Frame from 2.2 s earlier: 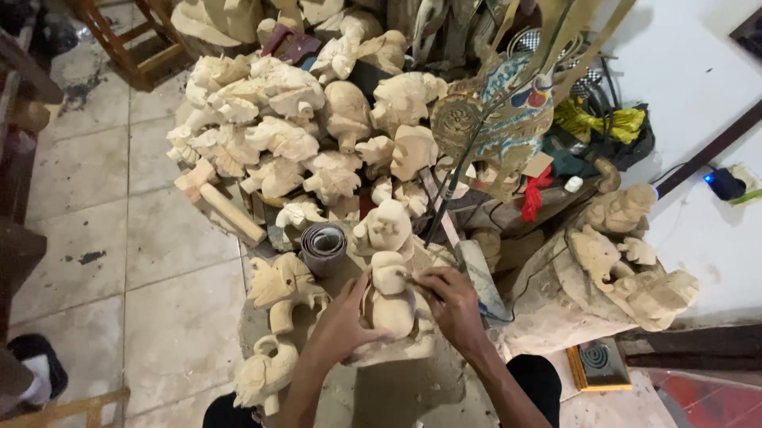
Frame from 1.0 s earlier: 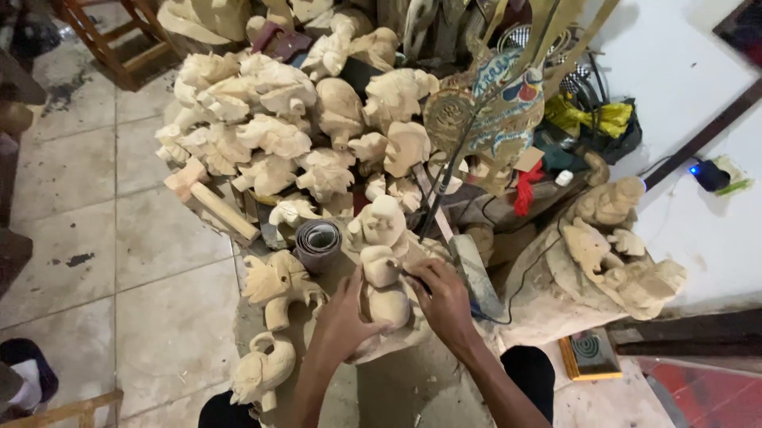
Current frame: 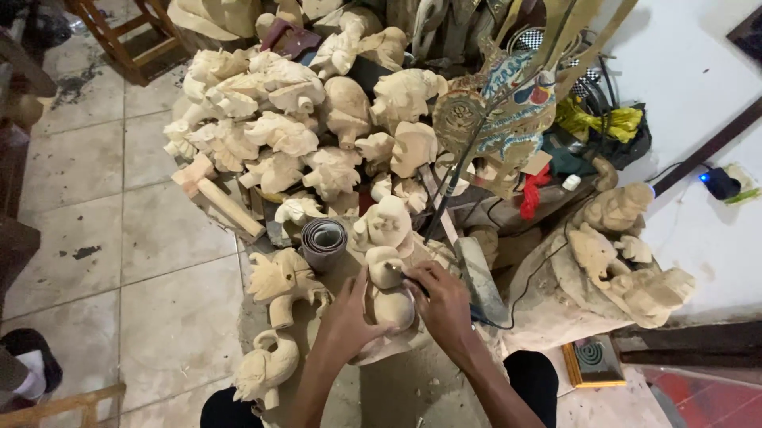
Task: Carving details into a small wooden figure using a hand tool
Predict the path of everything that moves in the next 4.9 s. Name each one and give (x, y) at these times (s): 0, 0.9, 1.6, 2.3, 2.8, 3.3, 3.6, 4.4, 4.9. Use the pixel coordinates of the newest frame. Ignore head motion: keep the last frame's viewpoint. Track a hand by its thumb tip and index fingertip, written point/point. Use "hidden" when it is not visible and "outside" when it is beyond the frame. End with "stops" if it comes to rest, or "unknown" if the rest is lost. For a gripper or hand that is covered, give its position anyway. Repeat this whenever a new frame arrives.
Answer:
black corded rotary carving tool: (433, 294) (439, 297) (441, 298) (440, 295) (440, 292) (439, 294) (455, 283) (447, 290) (441, 291)
right hand: (403, 283)/(406, 270) (410, 287)/(413, 276) (411, 283)/(413, 270) (409, 287)/(408, 272) (412, 282)/(412, 267) (409, 284)/(409, 271) (421, 273)/(423, 263) (411, 285)/(410, 270) (410, 287)/(410, 271)

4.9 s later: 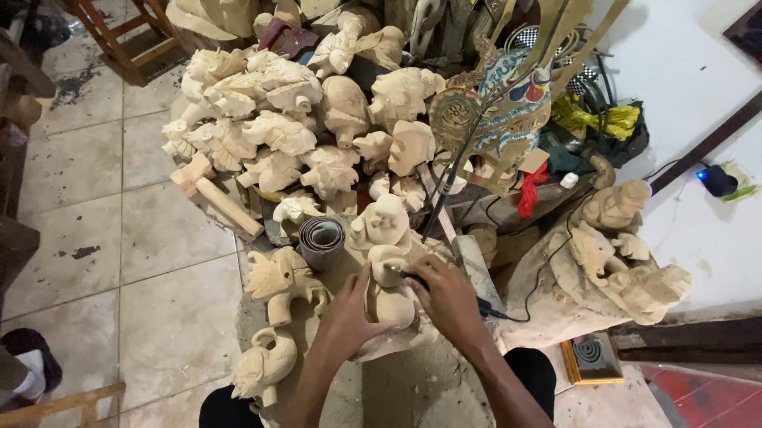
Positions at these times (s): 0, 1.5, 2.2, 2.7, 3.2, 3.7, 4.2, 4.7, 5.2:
right hand: (407, 285)/(407, 269) (402, 293)/(400, 278) (413, 283)/(412, 273) (412, 292)/(409, 283) (413, 294)/(409, 285) (415, 291)/(409, 283) (415, 290)/(413, 283) (415, 291)/(412, 285) (401, 296)/(397, 283)

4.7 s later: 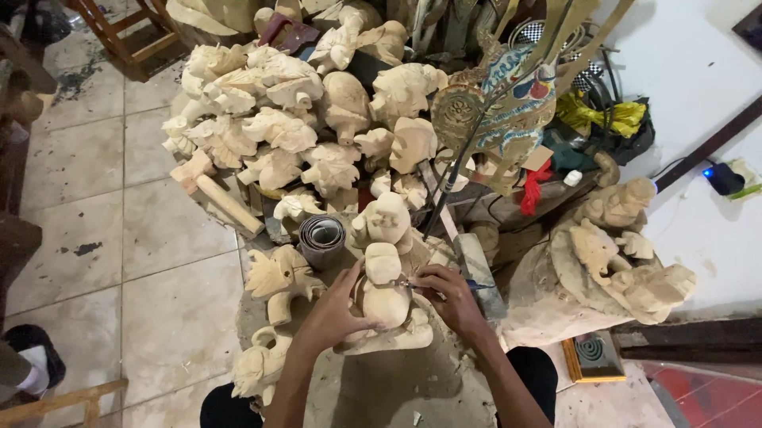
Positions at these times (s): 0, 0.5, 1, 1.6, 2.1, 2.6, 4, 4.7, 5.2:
pale wooden figure with blocky head: (383, 298) (384, 299) (384, 300) (384, 300) (381, 302) (386, 308) (388, 285) stops
black corded rotary carving tool: (436, 285) (431, 285) (433, 286) (432, 285) (446, 279) (436, 287) (442, 292) (442, 297) (437, 301)
left hand: (386, 329)/(363, 253) (387, 330)/(362, 256) (388, 326)/(363, 255) (389, 332)/(361, 258) (381, 333)/(359, 262) (393, 327)/(360, 255) (407, 294)/(374, 251) (401, 291)/(370, 254) (398, 289)/(370, 255)
right hand: (416, 290)/(413, 284) (402, 295)/(398, 282) (408, 294)/(402, 281) (410, 283)/(408, 276) (425, 271)/(421, 256) (410, 281)/(409, 265) (421, 283)/(420, 277) (421, 285)/(420, 278) (413, 293)/(416, 297)

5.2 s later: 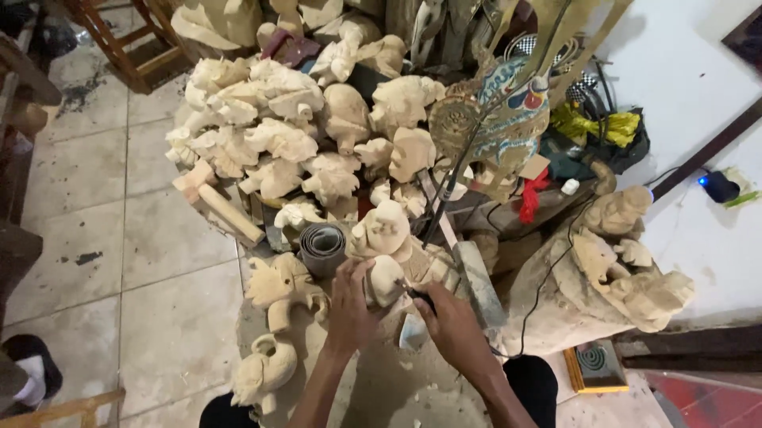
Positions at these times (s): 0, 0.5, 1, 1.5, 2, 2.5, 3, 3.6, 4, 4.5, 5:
black corded rotary carving tool: (437, 308) (433, 305) (437, 302) (446, 296) (438, 310) (437, 310) (431, 321) (448, 308) (450, 302) (438, 295) (435, 292)
left hand: (399, 296)/(370, 262) (396, 299)/(370, 264) (395, 299)/(370, 265) (398, 300)/(369, 264) (399, 300)/(369, 264) (399, 301)/(368, 265) (397, 303)/(370, 265) (391, 306)/(377, 253) (400, 302)/(366, 244) (401, 289)/(376, 240) (398, 284)/(371, 236)
right hand: (413, 300)/(417, 304) (412, 298)/(412, 297) (415, 296)/(414, 290) (423, 288)/(424, 284) (415, 304)/(413, 297) (413, 302)/(412, 297) (407, 319)/(405, 310) (429, 306)/(428, 291) (429, 298)/(429, 284) (414, 287)/(412, 281) (410, 282)/(408, 275)

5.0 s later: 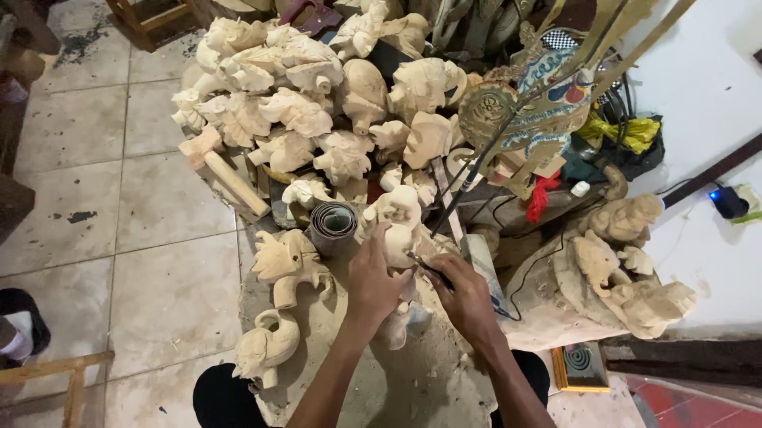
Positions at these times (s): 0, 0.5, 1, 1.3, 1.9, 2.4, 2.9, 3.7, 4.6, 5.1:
pale wooden figure with blocky head: (396, 283) (395, 284) (395, 283) (394, 285) (384, 284) (385, 283) (379, 281) (382, 276) stops
black corded rotary carving tool: (449, 282) (448, 284) (449, 290) (448, 289) (457, 286) (444, 300) (450, 301) (447, 313) (429, 309) (426, 311)
left hand: (412, 271)/(389, 219) (413, 272)/(387, 220) (412, 274)/(388, 218) (413, 277)/(388, 219) (397, 265)/(376, 220) (386, 249)/(372, 223) (392, 275)/(357, 241) (401, 268)/(372, 239) (394, 269)/(384, 236) (393, 267)/(383, 237)
right hand: (424, 269)/(423, 263) (423, 274)/(423, 269) (425, 281)/(425, 272) (428, 277)/(426, 269) (439, 280)/(439, 267) (424, 297)/(424, 284) (430, 299)/(430, 285) (418, 304)/(418, 297) (415, 304)/(415, 300) (414, 308)/(412, 301)

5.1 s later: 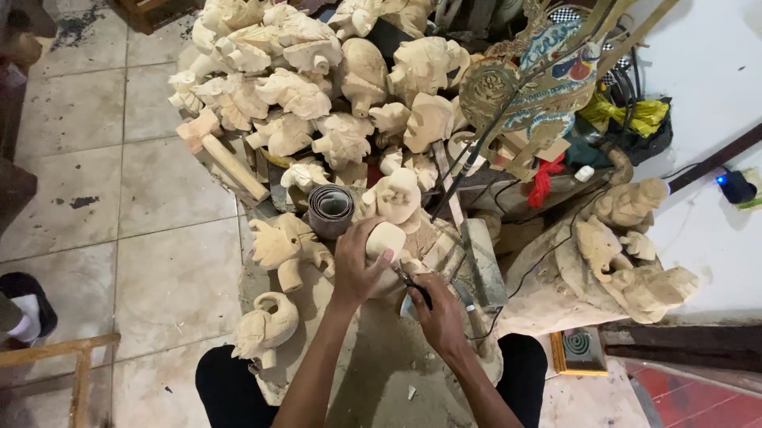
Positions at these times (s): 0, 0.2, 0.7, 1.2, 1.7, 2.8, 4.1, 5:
black corded rotary carving tool: (425, 295) (425, 295) (425, 298) (425, 302) (425, 299) (439, 278) (432, 273) (428, 266)
left hand: (391, 249)/(382, 220) (390, 250)/(380, 220) (389, 251)/(381, 222) (387, 252)/(379, 221) (389, 252)/(380, 223) (387, 252)/(384, 220) (385, 247)/(390, 218) (399, 287)/(362, 226)
right hand: (412, 291)/(411, 285) (411, 289)/(410, 286) (412, 291)/(410, 289) (413, 295)/(411, 291) (413, 295)/(411, 285) (415, 283)/(411, 279) (408, 280)/(406, 280) (407, 271)/(401, 273)

